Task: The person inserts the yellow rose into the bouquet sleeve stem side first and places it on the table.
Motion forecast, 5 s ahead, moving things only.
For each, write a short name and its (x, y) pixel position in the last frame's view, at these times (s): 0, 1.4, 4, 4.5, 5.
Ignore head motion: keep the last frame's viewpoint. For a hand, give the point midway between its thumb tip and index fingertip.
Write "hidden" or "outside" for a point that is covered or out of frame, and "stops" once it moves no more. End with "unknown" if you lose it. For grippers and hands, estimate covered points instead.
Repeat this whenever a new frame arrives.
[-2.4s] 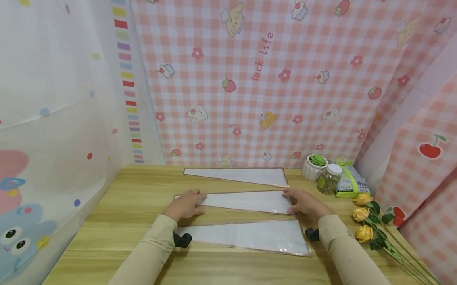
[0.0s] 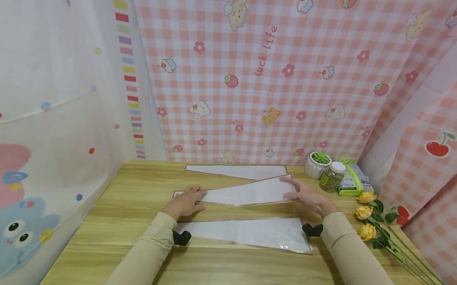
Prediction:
clear tapered bouquet sleeve: (241, 194) (219, 197) stops
yellow rose: (384, 217) (384, 217) (384, 217) (390, 210) (395, 203)
left hand: (207, 196) (265, 199) stops
right hand: (278, 185) (264, 190) unknown

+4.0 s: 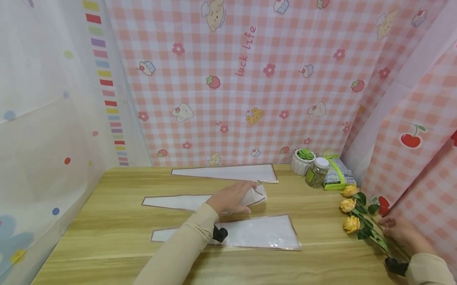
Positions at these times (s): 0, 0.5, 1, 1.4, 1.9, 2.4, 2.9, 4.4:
yellow rose: (367, 210) (372, 201) (376, 194) (387, 181) (388, 173) (379, 163) (357, 157) (306, 158)

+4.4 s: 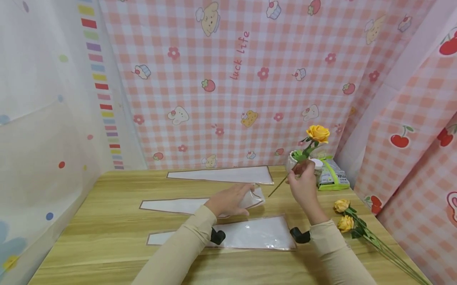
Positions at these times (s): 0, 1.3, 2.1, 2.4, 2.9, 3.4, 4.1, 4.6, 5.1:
yellow rose: (300, 159) (285, 173) (281, 183) (277, 185) (276, 186) (280, 189) (279, 190) (276, 189) (276, 187)
left hand: (250, 198) (249, 194) (249, 193) stops
right hand: (291, 165) (276, 176) (271, 184) (270, 189) (269, 194) (272, 201) (290, 188) (289, 177) (288, 175)

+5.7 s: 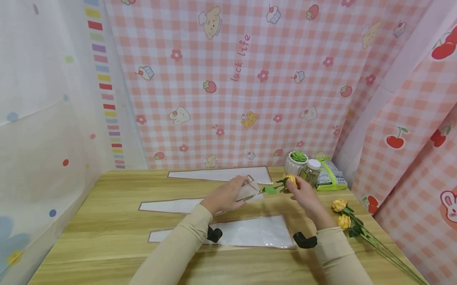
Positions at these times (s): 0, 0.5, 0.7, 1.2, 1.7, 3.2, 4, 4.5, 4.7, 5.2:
yellow rose: (268, 189) (267, 193) (267, 188) (263, 189) (259, 189) (255, 187) (251, 189) (248, 190) stops
right hand: (284, 176) (287, 178) (290, 176) (284, 179) (281, 177) (274, 174) (266, 178) (262, 178) stops

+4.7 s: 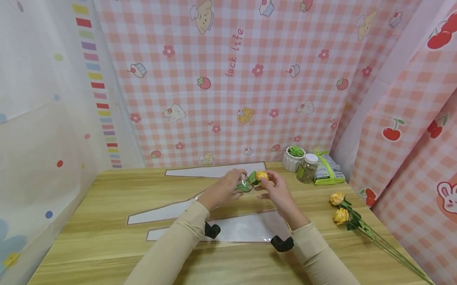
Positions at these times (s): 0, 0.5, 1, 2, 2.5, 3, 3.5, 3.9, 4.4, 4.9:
clear tapered bouquet sleeve: (195, 203) (194, 203) (221, 193) (218, 193) (215, 191) (214, 192) (215, 191) stops
yellow rose: (244, 186) (244, 185) (249, 183) (248, 182) (253, 182) (246, 184) (243, 184) (241, 184) stops
left hand: (243, 182) (244, 181) (228, 186) (218, 190) (215, 190) (216, 189) (216, 188) stops
right hand: (259, 173) (259, 172) (266, 171) (269, 170) (272, 169) (264, 170) (263, 173) (262, 174) (259, 176) (255, 174)

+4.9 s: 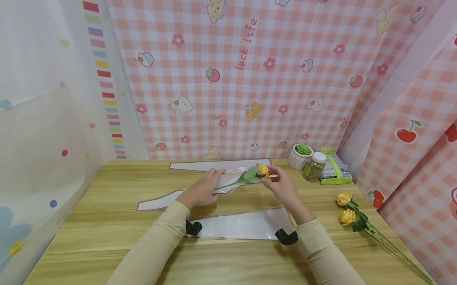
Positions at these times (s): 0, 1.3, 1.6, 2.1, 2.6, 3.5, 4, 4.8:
yellow rose: (243, 180) (243, 178) (240, 178) (234, 181) (231, 184) (224, 186) stops
right hand: (261, 171) (262, 170) (262, 172) (260, 174) (252, 180) (249, 187) (249, 186) (254, 190)

